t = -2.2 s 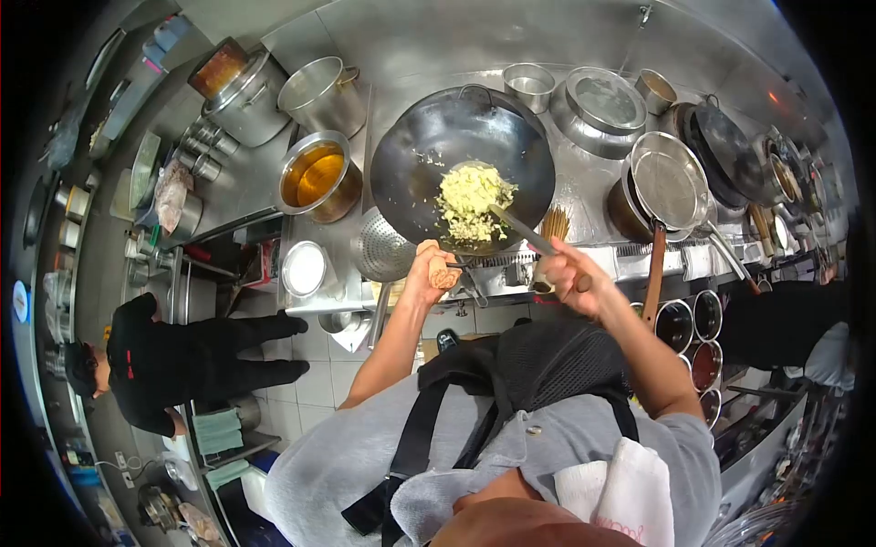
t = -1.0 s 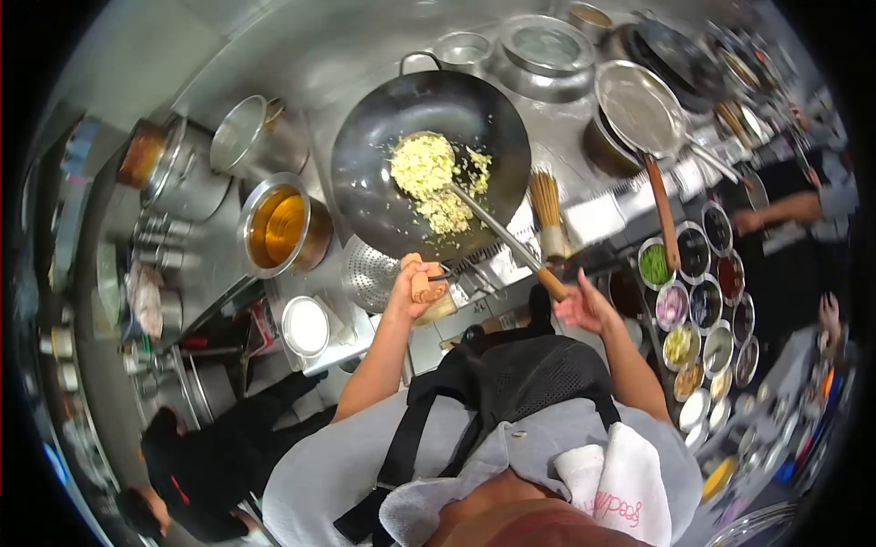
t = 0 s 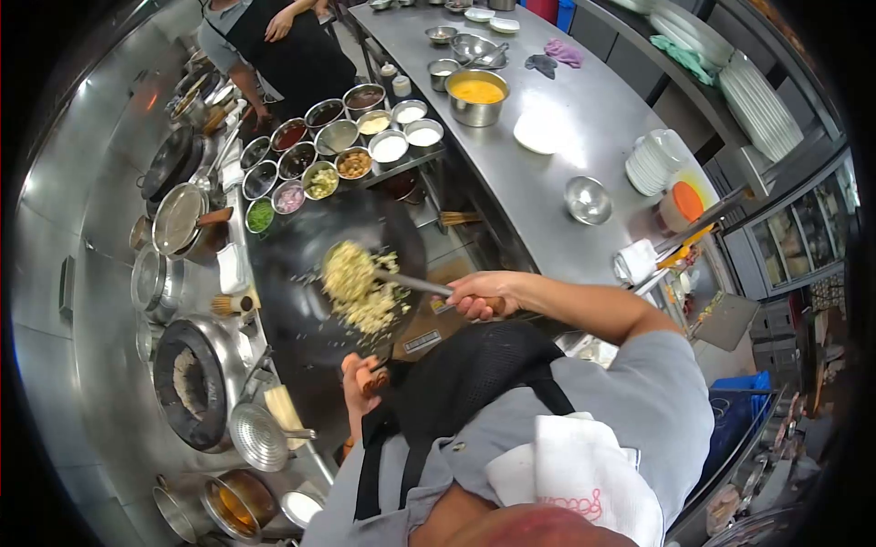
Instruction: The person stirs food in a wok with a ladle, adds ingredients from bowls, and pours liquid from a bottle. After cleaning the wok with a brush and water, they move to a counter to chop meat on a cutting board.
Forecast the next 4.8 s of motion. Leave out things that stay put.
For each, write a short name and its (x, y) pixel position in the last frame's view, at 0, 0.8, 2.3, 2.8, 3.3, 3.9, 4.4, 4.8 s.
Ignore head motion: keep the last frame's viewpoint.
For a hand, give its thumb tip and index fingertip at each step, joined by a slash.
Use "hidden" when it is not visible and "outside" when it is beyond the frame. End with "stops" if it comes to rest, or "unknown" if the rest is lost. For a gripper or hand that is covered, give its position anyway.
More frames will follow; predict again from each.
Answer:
large black wok: (339, 278) (382, 271) (416, 249) (445, 265) (403, 235) (387, 338) (345, 316) (337, 288)
long steel ladle with wooden grip: (404, 280) (590, 172) (497, 302) (568, 311) (543, 361) (522, 270) (584, 151) (585, 148)
small orange cloth: (368, 377) (419, 381) (418, 365) (422, 383) (391, 380) (388, 407) (389, 392) (397, 364)
left hand: (359, 361)/(375, 360) (413, 365)/(425, 362) (415, 343)/(407, 340) (418, 356)/(421, 367) (396, 370)/(390, 355) (380, 394)/(390, 395) (383, 374)/(382, 373) (380, 347)/(378, 353)
right hand: (449, 301)/(441, 301) (585, 196)/(588, 198) (543, 395)/(544, 367) (581, 399)/(593, 355) (588, 364)/(582, 334) (577, 288)/(555, 294) (585, 194)/(584, 186) (595, 216)/(600, 191)

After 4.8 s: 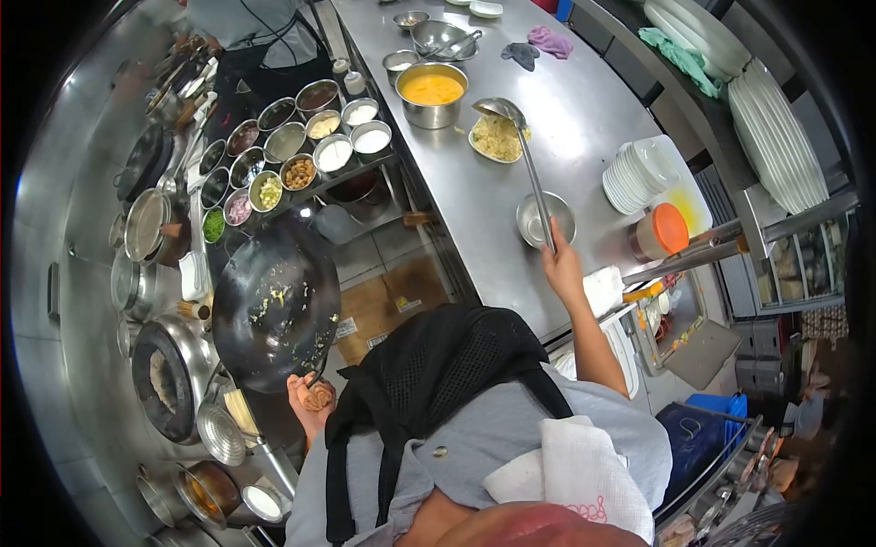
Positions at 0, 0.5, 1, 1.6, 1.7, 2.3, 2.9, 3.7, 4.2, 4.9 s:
large black wok: (276, 306) (228, 299) (180, 358) (164, 383) stops
long steel ladle with wooden grip: (531, 171) (251, 201) (132, 361) (69, 370) (75, 352) (91, 309) (83, 312) (85, 383) (82, 282) (76, 322)
small orange cloth: (316, 395) (269, 391) (213, 414) (186, 401) (182, 395) (213, 414) (169, 367) (172, 371) (165, 371) (163, 376)
left hand: (300, 378)/(299, 384) (252, 377)/(253, 379) (200, 409)/(206, 400) (176, 401)/(178, 403) (173, 397)/(174, 397) (205, 407)/(213, 413) (169, 362)/(163, 370) (174, 367)/(166, 372) (166, 365)/(160, 373) (165, 366)/(159, 376)
right hand: (545, 247)/(555, 217) (389, 256)/(385, 231) (233, 328)/(236, 324) (121, 331)/(124, 329) (115, 323)/(118, 321) (125, 287)/(119, 286) (99, 280)/(103, 290) (135, 304)/(139, 316) (119, 272)/(119, 267) (87, 294)/(90, 303)

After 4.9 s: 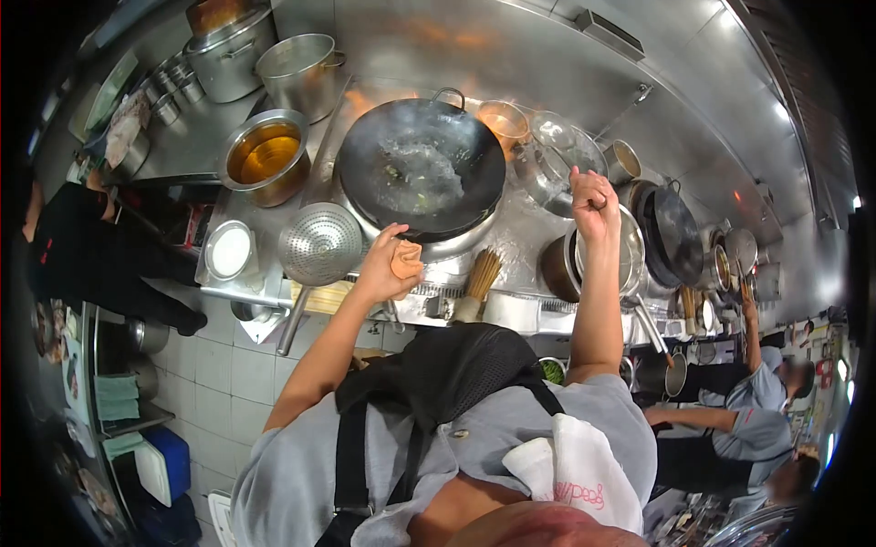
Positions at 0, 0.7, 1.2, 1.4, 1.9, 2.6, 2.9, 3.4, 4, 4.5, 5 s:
long steel ladle with wooden grip: (572, 171) (533, 268) (522, 292) stops
small orange cloth: (405, 260) (283, 295) (307, 294) (329, 289) (386, 258) (390, 262) (392, 265) (395, 268) (393, 268) (395, 269) (358, 266)
bamboo wok brush: (478, 286) (478, 286) (478, 286) (480, 284) (425, 199) (424, 138) (452, 161) (446, 142) (411, 147) (412, 138) (542, 187)
left hand: (417, 276)/(409, 250) (294, 296)/(298, 280) (321, 299)/(325, 279) (342, 300)/(342, 276) (395, 274)/(389, 237) (409, 275)/(406, 255) (406, 272)/(403, 259) (402, 279)/(399, 257) (400, 277)/(396, 257) (401, 278)/(400, 257) (361, 252)/(364, 249)
right hand: (594, 173)/(578, 167) (482, 339)/(500, 327) (483, 319)/(505, 302) (455, 308)/(482, 292) (443, 204)/(440, 183) (420, 160)/(426, 155) (431, 162)/(441, 163) (440, 155)/(449, 141) (412, 163)/(422, 152) (412, 154)/(422, 142) (551, 197)/(555, 187)

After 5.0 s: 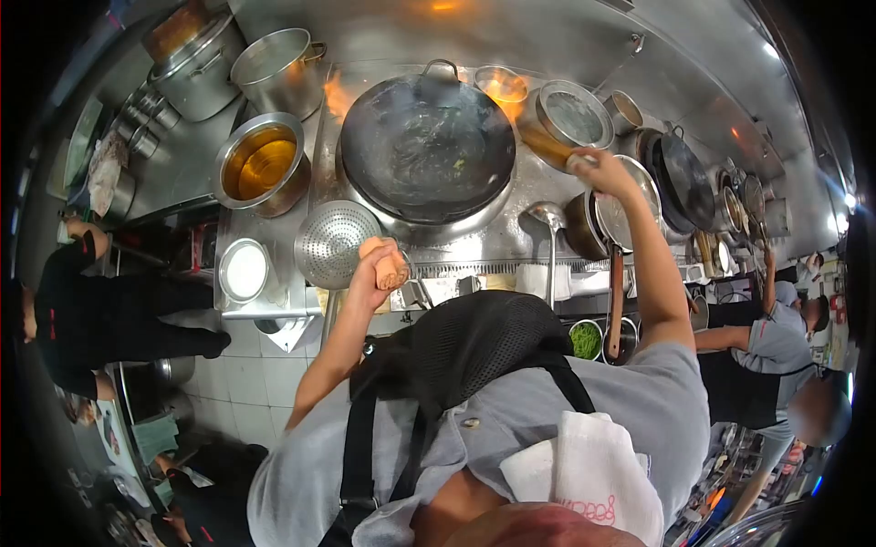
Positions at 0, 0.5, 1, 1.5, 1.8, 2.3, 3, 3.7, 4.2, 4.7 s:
large black wok: (427, 148) (429, 145) (416, 151) (426, 150) (446, 141) (449, 158) (412, 163) (422, 162) (423, 149) (422, 149)
small orange cloth: (387, 264) (430, 227) (390, 249) (400, 248) (421, 237) (398, 262) (352, 256) (384, 252) (423, 245) (452, 258)
bamboo wok brush: (558, 153) (501, 289) (536, 288) (499, 252) (471, 222) (473, 190) (564, 226) (624, 180) (494, 134) (450, 120)
left hand: (388, 249)/(390, 245) (433, 205)/(433, 207) (392, 226)/(394, 231) (410, 230)/(411, 233) (438, 229)/(428, 222) (417, 265)/(398, 247) (367, 253)/(359, 244) (389, 238)/(389, 240) (437, 232)/(430, 233) (459, 262)/(450, 248)
right hand: (575, 166)/(575, 154) (511, 314)/(511, 302) (541, 319)/(536, 304) (519, 274)/(506, 251) (483, 244)/(475, 224) (472, 222)/(471, 201) (546, 242)/(560, 233) (596, 220)/(611, 206) (511, 189)/(525, 148) (457, 140)/(463, 124)

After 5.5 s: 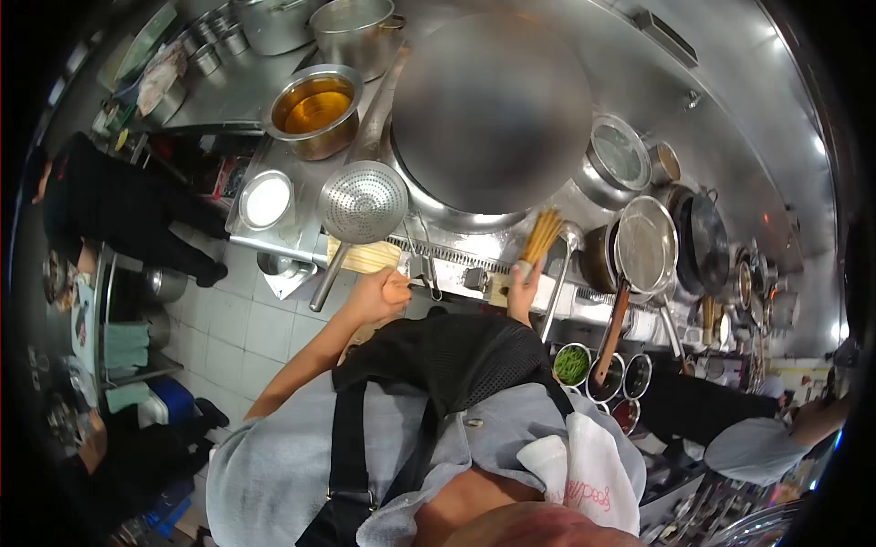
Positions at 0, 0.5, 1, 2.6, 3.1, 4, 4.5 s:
small orange cloth: (396, 287) (341, 344) (362, 472) hidden hidden hidden hidden
bamboo wok brush: (535, 246) (523, 261) hidden hidden hidden hidden hidden
left hand: (408, 300)/(402, 278) (346, 361)/(338, 356) (376, 463)/(370, 468) outside (182, 531)/(182, 531) (114, 391)/(116, 390) (94, 357)/(95, 357)
right hand: (518, 264)/(542, 255) (421, 313)/(410, 304) (417, 212)/(405, 216) (268, 362)/(274, 363) (276, 337)/(279, 336) (164, 278)/(168, 277) (79, 294)/(80, 293)

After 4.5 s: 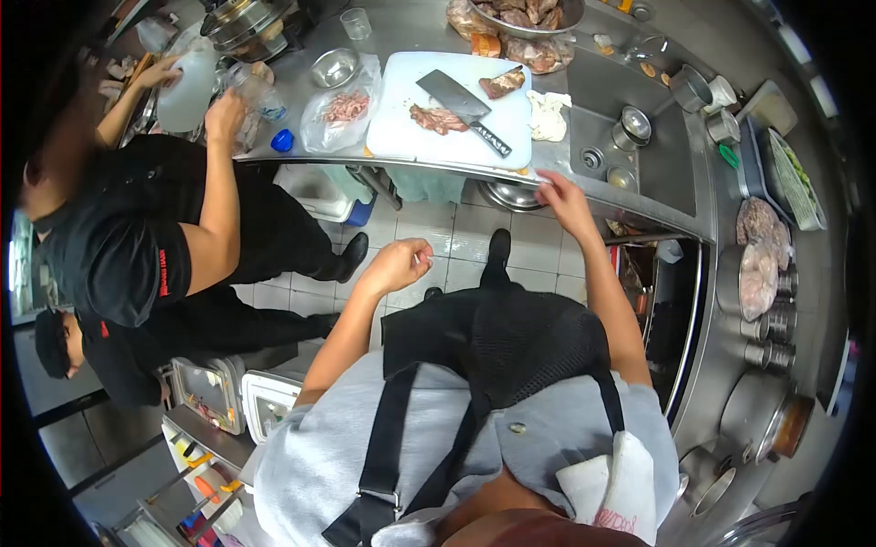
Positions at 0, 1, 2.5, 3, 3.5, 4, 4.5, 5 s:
steel cleaver: (463, 108) (501, 118) (502, 127) (489, 120) (482, 119) (480, 118) (472, 118) (469, 113)
sliced pinkish meat: (438, 119) (446, 118) (455, 119) (463, 118) (459, 121) (458, 121) (452, 120) (449, 122)
left hand: (428, 259)/(426, 251) (430, 110)/(426, 102) (458, 122)/(451, 106) (461, 121)/(464, 114) (460, 122)/(462, 119) (459, 121)/(461, 119) (454, 121)/(451, 114) (453, 123)/(453, 121)
right hand: (542, 187)/(540, 175) (527, 156)/(530, 142) (523, 160)/(525, 131) (519, 155)/(509, 120) (515, 157)/(495, 118) (512, 156)/(493, 117) (507, 160)/(488, 120) (506, 153)/(485, 112)

